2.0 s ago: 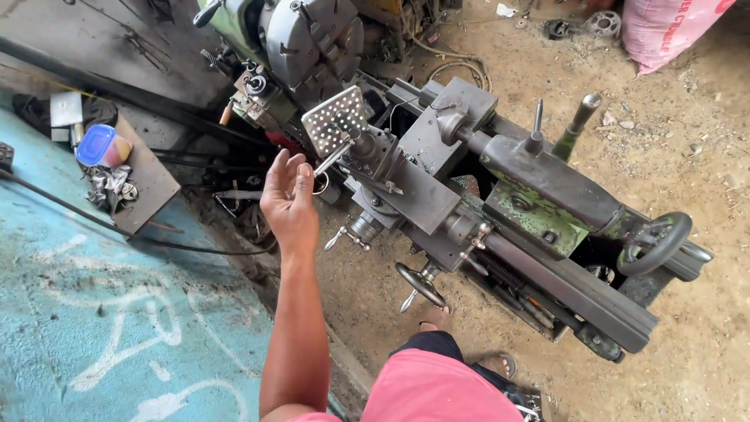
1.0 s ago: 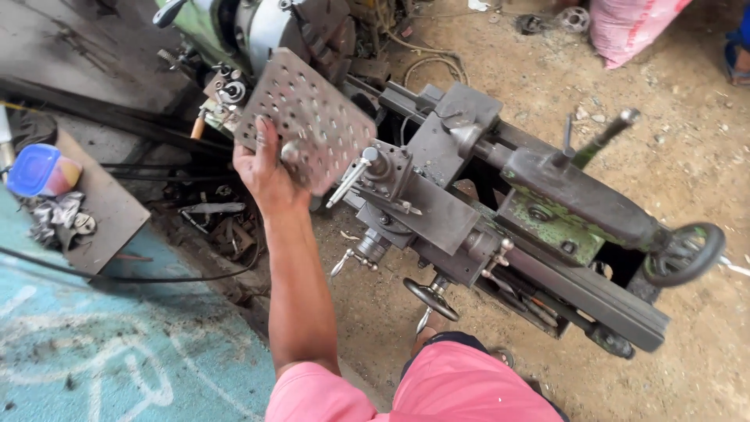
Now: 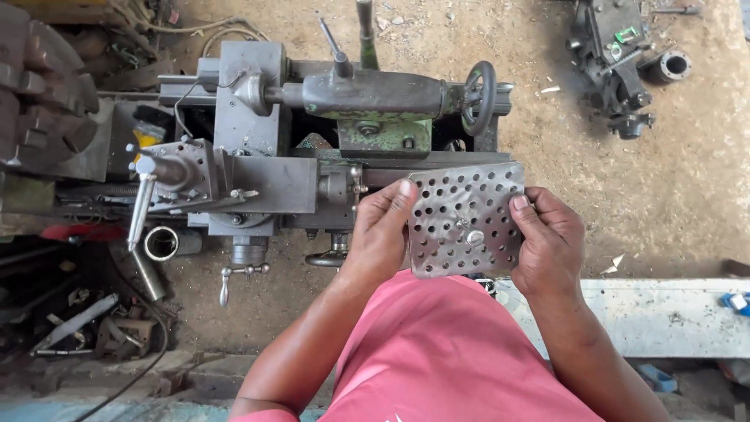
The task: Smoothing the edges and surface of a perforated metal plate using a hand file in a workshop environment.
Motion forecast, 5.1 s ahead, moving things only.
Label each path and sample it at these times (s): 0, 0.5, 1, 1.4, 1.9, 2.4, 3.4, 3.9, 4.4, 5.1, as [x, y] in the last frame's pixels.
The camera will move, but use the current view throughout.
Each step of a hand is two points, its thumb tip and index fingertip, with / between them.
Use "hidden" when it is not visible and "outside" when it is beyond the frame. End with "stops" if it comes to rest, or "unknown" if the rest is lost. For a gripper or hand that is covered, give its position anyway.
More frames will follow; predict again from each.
perforated square metal plate: [466, 220] [509, 212] [496, 230] [553, 224] [593, 242] [601, 253] [592, 267] [606, 272] [626, 273] [677, 272]
left hand: [404, 187]/[418, 207] [454, 244]/[454, 225] [450, 198]/[436, 194] [419, 209]/[421, 205] [400, 209]/[402, 202] [442, 216]/[442, 207] [610, 220]/[604, 216] [598, 218]/[594, 214] [545, 207]/[543, 210] [400, 219]/[393, 209]
right hand: [521, 196]/[512, 199] [570, 200]/[562, 201] [553, 217]/[547, 217] [575, 229]/[517, 220] [534, 236]/[492, 231] [549, 235]/[495, 228] [544, 238]/[509, 232] [555, 246]/[506, 235] [566, 258]/[516, 243] [630, 247]/[568, 236]

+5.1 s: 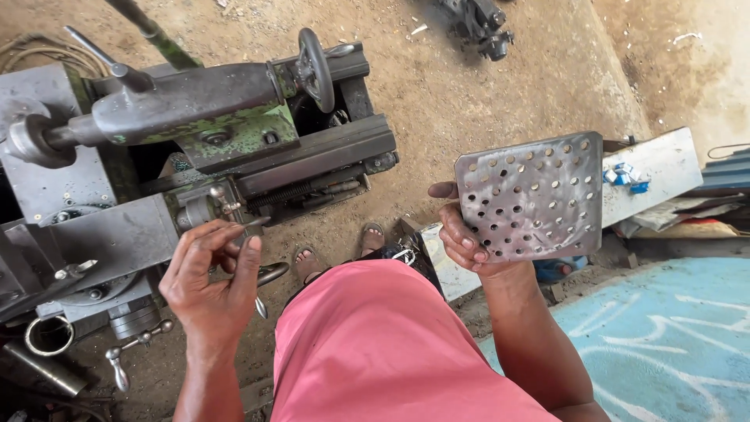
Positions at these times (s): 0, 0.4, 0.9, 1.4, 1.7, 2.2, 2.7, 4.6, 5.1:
perforated square metal plate: [530, 198] [537, 198] [531, 201] [456, 215] [401, 222] [352, 253] [330, 265] hidden hidden
left hand: [253, 239]/[240, 232] [250, 235]/[237, 231] [313, 239]/[292, 219] [473, 308]/[448, 160] [437, 305]/[393, 137] [336, 303]/[377, 184] [316, 294]/[341, 216] unknown
right hand: [487, 186]/[429, 194] [497, 185]/[444, 186] [488, 188]/[442, 185] [421, 237]/[422, 230] [414, 197]/[397, 199] [407, 331]/[371, 172] [389, 358]/[330, 229] outside [343, 290]/[323, 225]

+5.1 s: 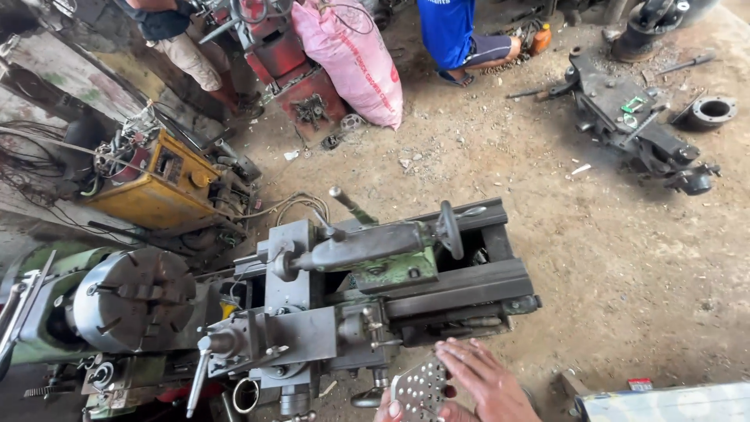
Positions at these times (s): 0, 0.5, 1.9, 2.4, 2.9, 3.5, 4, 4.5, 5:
perforated square metal plate: hidden outside outside outside outside [119, 361] [201, 330] [188, 329] [202, 322]
flat hand file with black handle: [27, 311] [27, 311] [27, 311] [82, 326] outside outside outside [167, 392] [189, 328]
right hand: [441, 414]/[435, 348] outside/[360, 383] outside/[32, 416] [70, 330]/[72, 331] outside outside outside outside [207, 416]/[205, 386]

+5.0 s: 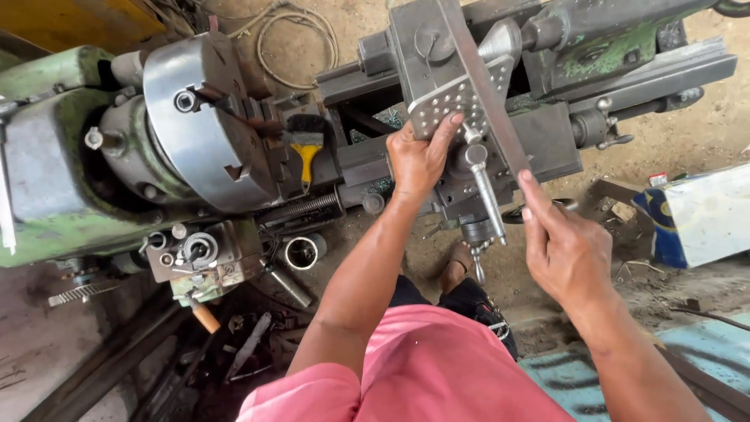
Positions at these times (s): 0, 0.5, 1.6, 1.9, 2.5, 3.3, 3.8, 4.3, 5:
flat hand file with black handle: [490, 103] [512, 100] [506, 121] [511, 70] [473, 94] [445, 118] [425, 102] [443, 129] [552, 50]
left hand: [457, 120]/[446, 128] [459, 114]/[446, 124] [458, 116]/[447, 133] [461, 114]/[451, 130] [453, 120]/[443, 138] [453, 123]/[438, 140] [453, 123]/[441, 144] [452, 122]/[439, 142] [451, 121]/[438, 121]
right hand: [529, 221]/[531, 183] [547, 203]/[532, 174] [538, 196]/[523, 169] [527, 155]/[512, 126] [519, 161]/[499, 138] [520, 178]/[505, 156] [508, 154]/[485, 134] [519, 183]/[493, 164] [588, 128]/[577, 97]

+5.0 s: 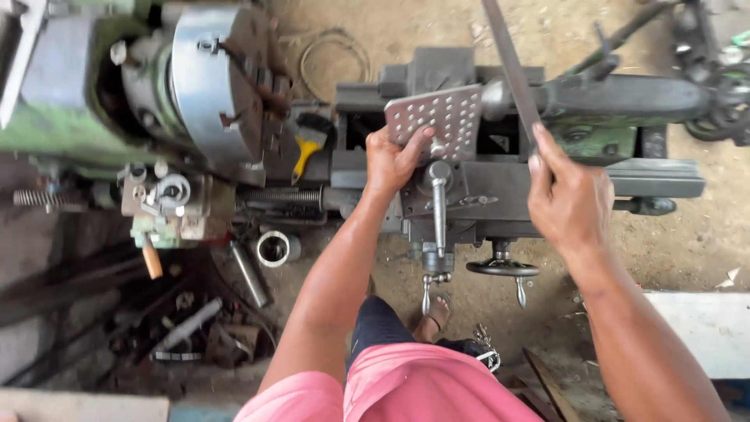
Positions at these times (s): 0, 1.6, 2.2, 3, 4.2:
perforated square metal plate: [436, 124] [433, 109] [445, 124] [440, 120] [440, 120]
flat hand file with black handle: [516, 80] [621, 322] [626, 321] [596, 308] [589, 327]
left hand: [431, 130]/[421, 129] [497, 122]/[482, 43] [461, 184]/[405, 135] [478, 184]/[432, 100] [504, 189]/[502, 101]
right hand: [541, 168]/[536, 137] [582, 390]/[604, 372] [588, 390]/[607, 372] [566, 383]/[591, 360] [562, 395]/[586, 376]

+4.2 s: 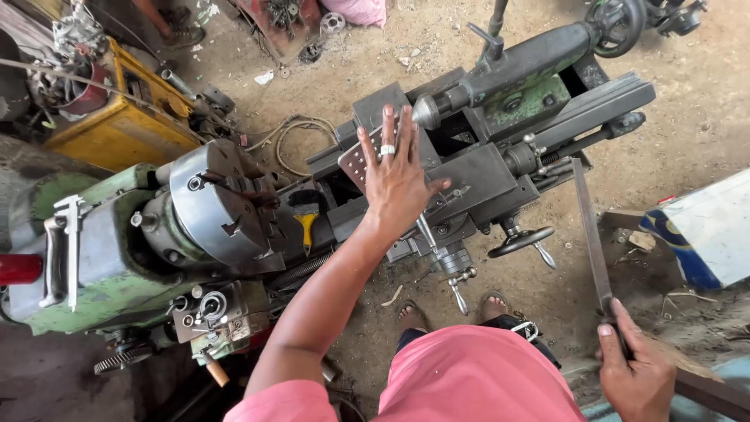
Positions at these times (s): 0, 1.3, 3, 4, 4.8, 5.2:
perforated square metal plate: [377, 156] [377, 156] [377, 156] [369, 155] [420, 96] [466, 43]
flat hand file with black handle: [595, 256] [581, 194] [504, 307] hidden hidden hidden
left hand: [456, 181]/[418, 120] [574, 260]/[555, 233] [83, 298]/[74, 286] [342, 171]/[354, 181] unknown
right hand: [607, 327]/[618, 299] [596, 279]/[614, 230] [483, 330]/[508, 302] [638, 354]/[648, 367] outside unknown

